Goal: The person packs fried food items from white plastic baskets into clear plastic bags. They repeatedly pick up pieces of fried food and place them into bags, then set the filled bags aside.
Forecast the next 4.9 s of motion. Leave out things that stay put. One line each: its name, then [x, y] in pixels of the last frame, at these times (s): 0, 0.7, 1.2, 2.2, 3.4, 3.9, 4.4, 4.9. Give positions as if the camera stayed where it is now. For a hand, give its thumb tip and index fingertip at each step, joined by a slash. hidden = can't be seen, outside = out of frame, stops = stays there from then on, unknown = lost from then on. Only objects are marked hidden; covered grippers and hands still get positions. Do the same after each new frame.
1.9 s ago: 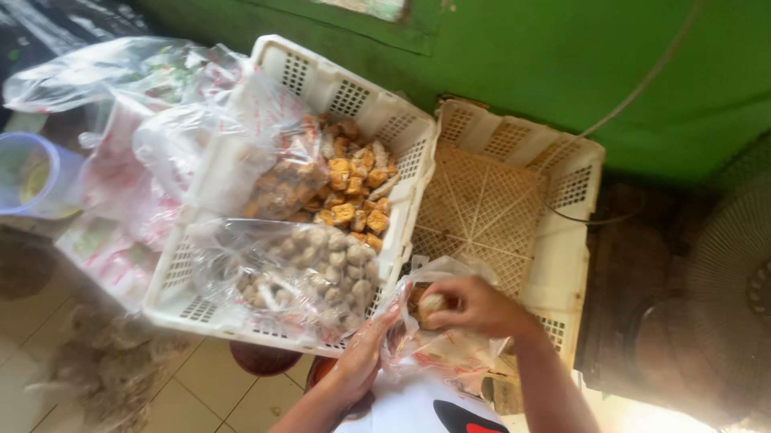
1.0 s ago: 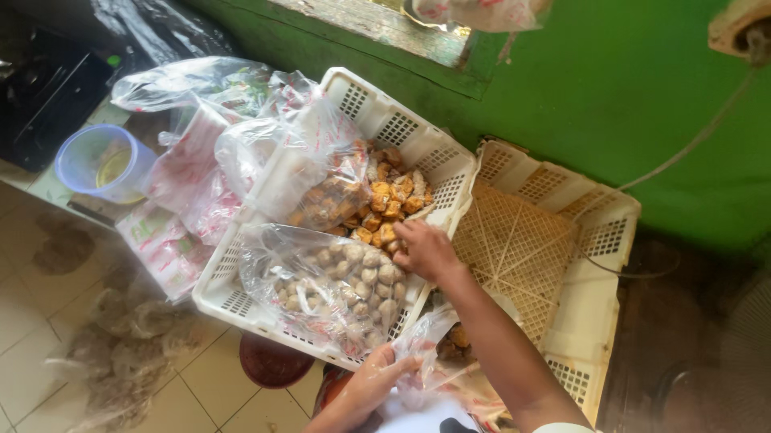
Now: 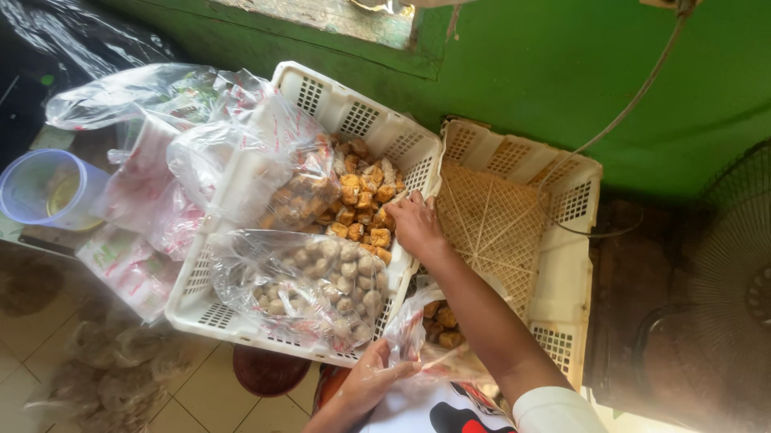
left hand: [417, 365]/[417, 341] [412, 352]/[418, 345] [410, 354]/[412, 359] [420, 352]/[422, 350] [398, 357]/[410, 341] [399, 350]/[408, 330] [397, 347]/[407, 330] [391, 347]/[401, 319]
right hand: [399, 220]/[387, 207] [456, 310]/[454, 294] [384, 241]/[380, 227] [391, 254]/[386, 247] [374, 246]/[362, 242] [396, 241]/[398, 233] [431, 280]/[430, 274] [389, 225]/[386, 217]

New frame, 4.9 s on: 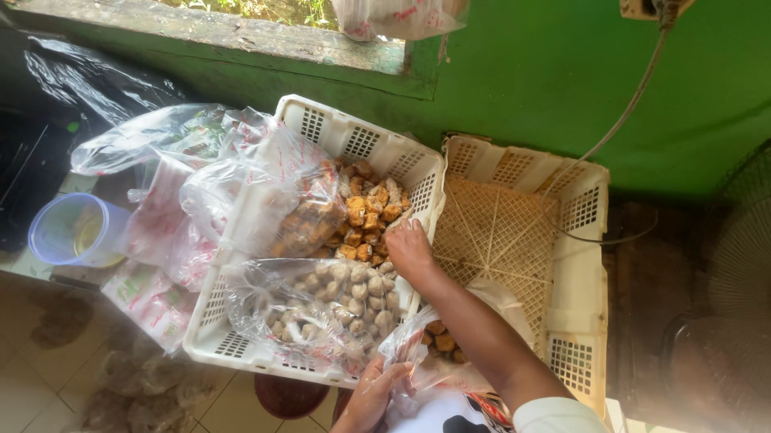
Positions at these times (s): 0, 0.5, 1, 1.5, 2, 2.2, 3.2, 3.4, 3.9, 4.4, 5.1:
left hand: [406, 367]/[415, 337] [408, 356]/[413, 355] [415, 371]/[421, 338] [413, 365]/[421, 331] [410, 360]/[417, 356] [410, 368]/[420, 344] [409, 358]/[414, 362] [408, 363]/[417, 342] [411, 360]/[420, 347] [406, 362]/[416, 341] [409, 371]/[419, 350]
right hand: [397, 243]/[395, 234] [457, 344]/[449, 326] [397, 251]/[393, 250] [391, 258]/[398, 246] [461, 322]/[463, 314] [417, 274]/[419, 272] [444, 334]/[445, 323] [412, 282]/[409, 275] [374, 258]/[362, 250] [455, 271]/[452, 272] [381, 255]/[376, 241]

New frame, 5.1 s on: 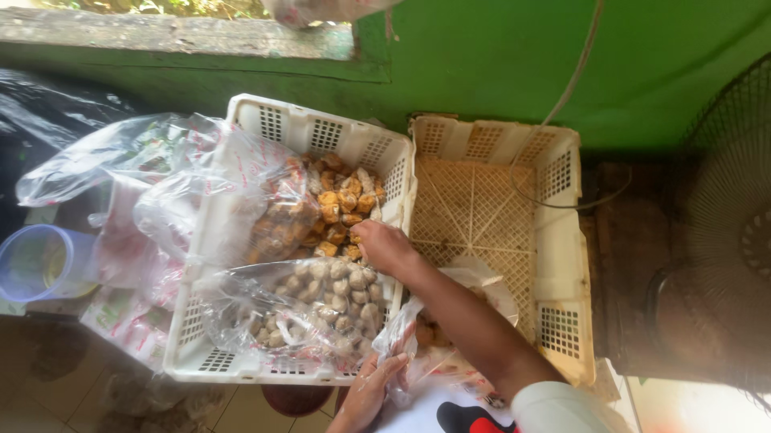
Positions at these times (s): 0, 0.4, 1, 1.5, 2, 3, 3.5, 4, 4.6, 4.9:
left hand: [402, 357]/[411, 335] [401, 352]/[410, 324] [397, 350]/[406, 346] [398, 349]/[405, 350] [402, 345]/[410, 349] [400, 351]/[409, 336] [405, 350]/[413, 361] [403, 347]/[412, 357] [409, 334]/[418, 345] [404, 342]/[413, 348]
right hand: [363, 245]/[356, 232] [363, 238]/[375, 234] [411, 274]/[413, 275] [319, 261]/[325, 241] [429, 308]/[421, 309] [354, 243]/[353, 238] [439, 308]/[437, 295] [358, 247]/[342, 240] [434, 333]/[432, 314] [395, 260]/[394, 250]

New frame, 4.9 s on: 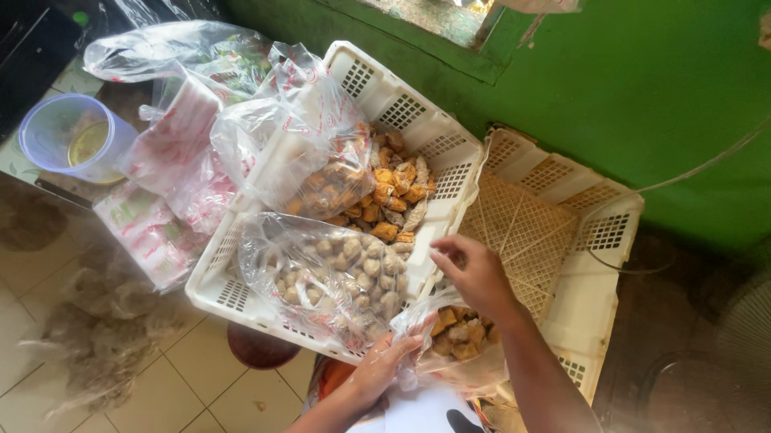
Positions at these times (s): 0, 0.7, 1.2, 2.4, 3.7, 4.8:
left hand: [414, 340]/[419, 348] [410, 338]/[416, 345] [406, 339]/[421, 326] [400, 339]/[413, 319] [402, 344]/[417, 324] [405, 332]/[425, 320]
right hand: [434, 259]/[433, 249] [453, 264]/[445, 247] [434, 243]/[434, 238] [427, 237]/[425, 231] [407, 210]/[397, 188] [488, 336]/[506, 294]

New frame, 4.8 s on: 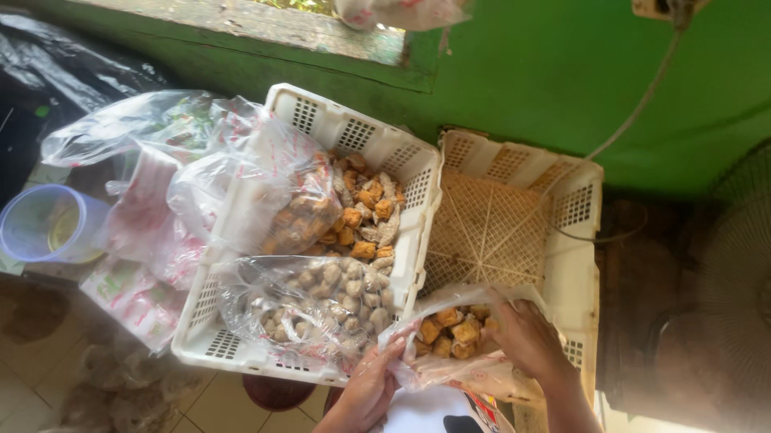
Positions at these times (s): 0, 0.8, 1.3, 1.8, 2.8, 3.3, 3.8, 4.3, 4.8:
clear plastic bag of fried tofu: [458, 337] [435, 334] [440, 322] [439, 336] [440, 326] [429, 334] [435, 326] [428, 340] [437, 330]
left hand: [400, 343]/[419, 327] [411, 356]/[419, 350] [408, 351]/[417, 327] [407, 359]/[418, 341] [405, 351]/[419, 332] [409, 358]/[424, 335] [407, 348]/[421, 322] [408, 357]/[423, 334] [406, 345]/[418, 331]
right hand: [485, 330]/[494, 284] [377, 215]/[380, 201] [434, 329]/[439, 303] [381, 240]/[377, 234] [455, 308]/[457, 302] [367, 256]/[360, 238] [431, 334]/[432, 325] [358, 246]/[339, 235] [438, 315]/[435, 304]

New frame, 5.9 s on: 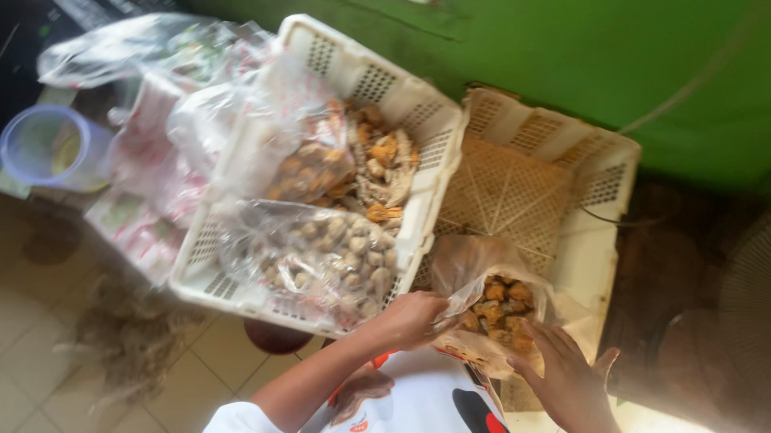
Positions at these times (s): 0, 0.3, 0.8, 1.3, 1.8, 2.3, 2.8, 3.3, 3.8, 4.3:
clear plastic bag of meatballs: [313, 259] [313, 259] [319, 256] [325, 250] [338, 251] [338, 246] [329, 259] [319, 259] [307, 251] [307, 251]
handful of grey meatballs: hidden hidden hidden hidden hidden hidden [315, 268] [314, 268] [341, 275] [442, 306]
left hand: [460, 322]/[447, 317] [323, 287]/[309, 263] [283, 259]/[252, 230] [253, 271]/[251, 265] [280, 271]/[275, 265] [276, 264]/[276, 255] [255, 268]/[255, 268] [239, 267]/[243, 270] [248, 280]/[208, 254] [339, 295]/[322, 262]
right hand: [511, 358]/[529, 312] [409, 362]/[400, 342] [346, 280]/[340, 260] [294, 278]/[290, 269] [291, 282]/[287, 278] [286, 265]/[277, 268] [314, 241]/[296, 256] [331, 238]/[297, 234] [363, 248]/[329, 240] [471, 286]/[446, 268]

